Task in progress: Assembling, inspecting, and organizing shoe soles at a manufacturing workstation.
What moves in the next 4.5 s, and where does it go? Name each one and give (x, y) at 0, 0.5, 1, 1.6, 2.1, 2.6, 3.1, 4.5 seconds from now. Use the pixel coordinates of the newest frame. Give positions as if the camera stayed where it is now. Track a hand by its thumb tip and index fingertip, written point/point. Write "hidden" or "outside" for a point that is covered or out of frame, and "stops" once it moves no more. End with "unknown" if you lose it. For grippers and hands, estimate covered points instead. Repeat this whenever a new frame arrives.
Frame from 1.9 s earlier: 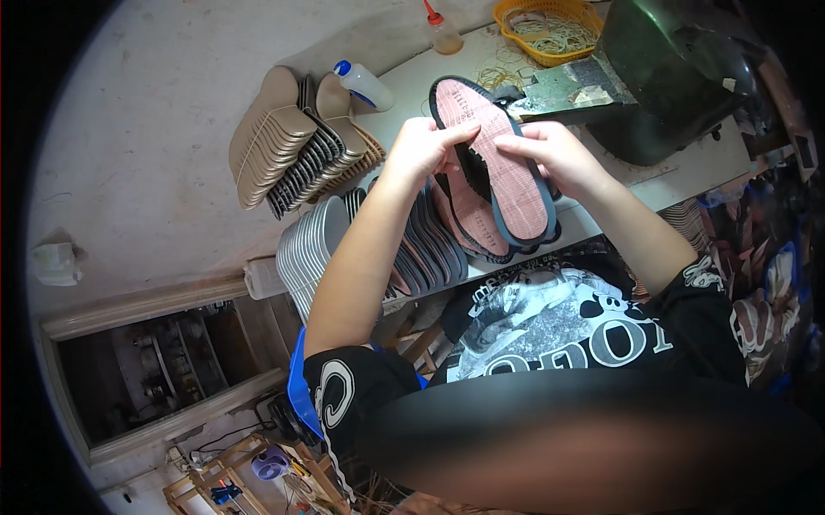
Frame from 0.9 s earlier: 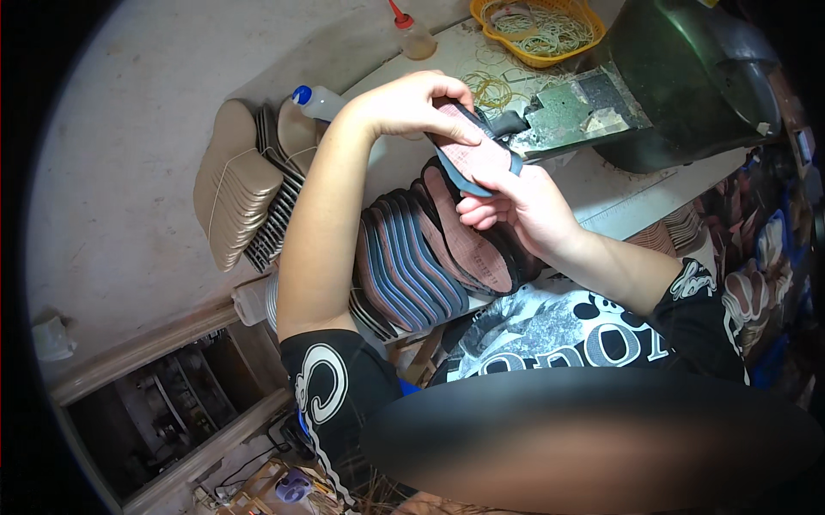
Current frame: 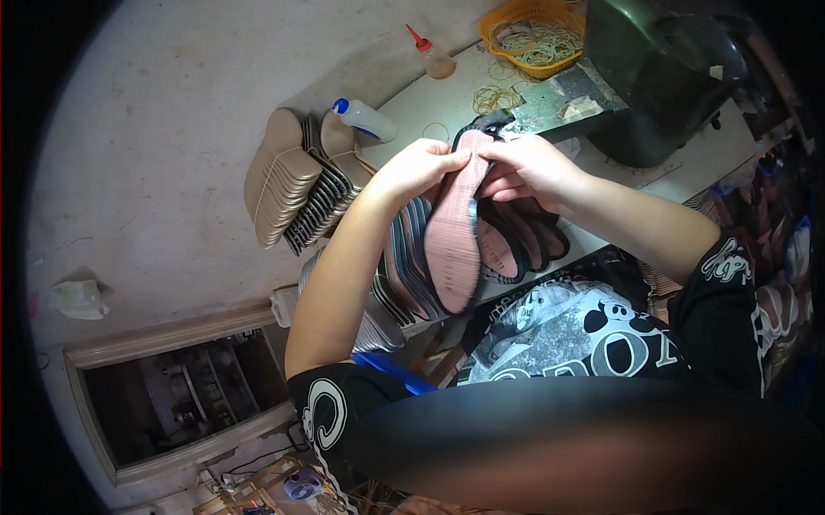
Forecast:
pink shoe sole with dark edging: (458, 221) (513, 178) (472, 214) (489, 244) (479, 234) stops
pink shoe sole with dark edging: hidden hidden hidden (446, 252) (446, 252) (409, 235) (480, 214) (490, 163)
left hand: (470, 154)/(458, 175) (470, 137)/(458, 173) (417, 160)/(432, 182) (454, 262)/(437, 243) (401, 249)/(394, 240) (404, 258)/(397, 251) (455, 209)/(459, 199) (474, 119)/(454, 130)
right hand: (483, 146)/(477, 163) (546, 192)/(536, 200) (496, 230)/(494, 231) (483, 237)/(494, 223) (475, 262)/(460, 235) (439, 279)/(439, 272) (509, 229)/(500, 247) (524, 197)/(519, 202)

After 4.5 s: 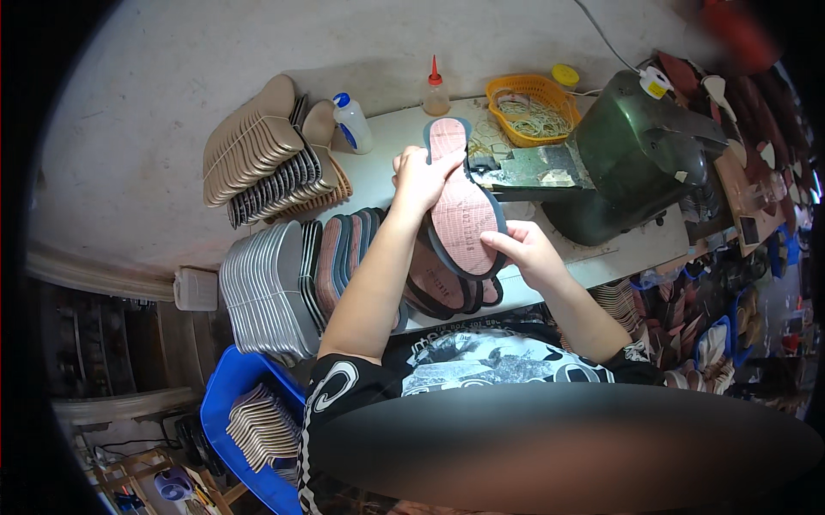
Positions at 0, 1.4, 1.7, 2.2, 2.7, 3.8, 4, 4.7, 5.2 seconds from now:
pink shoe sole with dark edging: (460, 200) (419, 179) (402, 197) (402, 200) (462, 237) (459, 180) (461, 174) (436, 172) (415, 190)
left hand: (461, 157)/(434, 160) (447, 174)/(429, 165) (438, 184)/(416, 181) (426, 175)/(406, 179) (454, 185)/(442, 217) (430, 138)/(405, 100) (454, 154)/(460, 122) (452, 171)/(441, 160) (445, 183)/(426, 182)
right hand: (488, 236)/(479, 240) (478, 196)/(459, 199) (480, 187)/(462, 197) (468, 174)/(457, 184) (474, 232)/(468, 236) (470, 210)/(460, 213) (472, 200)/(462, 206) (476, 188)/(458, 196) (479, 180)/(460, 196)

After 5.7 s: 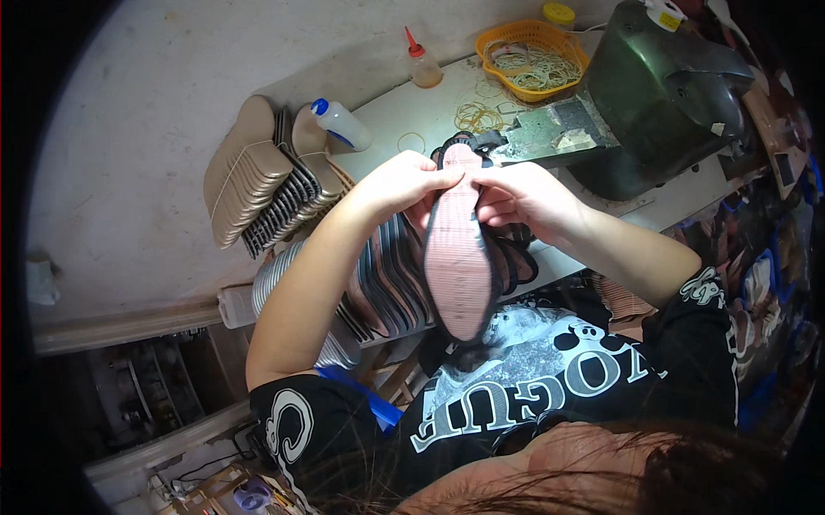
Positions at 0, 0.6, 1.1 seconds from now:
pink shoe sole with dark edging: (459, 239) (484, 183) (441, 233)
left hand: (462, 174)/(444, 199) (446, 129)/(430, 167) (405, 255)/(384, 240)
right hand: (480, 178)/(476, 195) (498, 195)/(486, 197) (461, 259)/(457, 231)

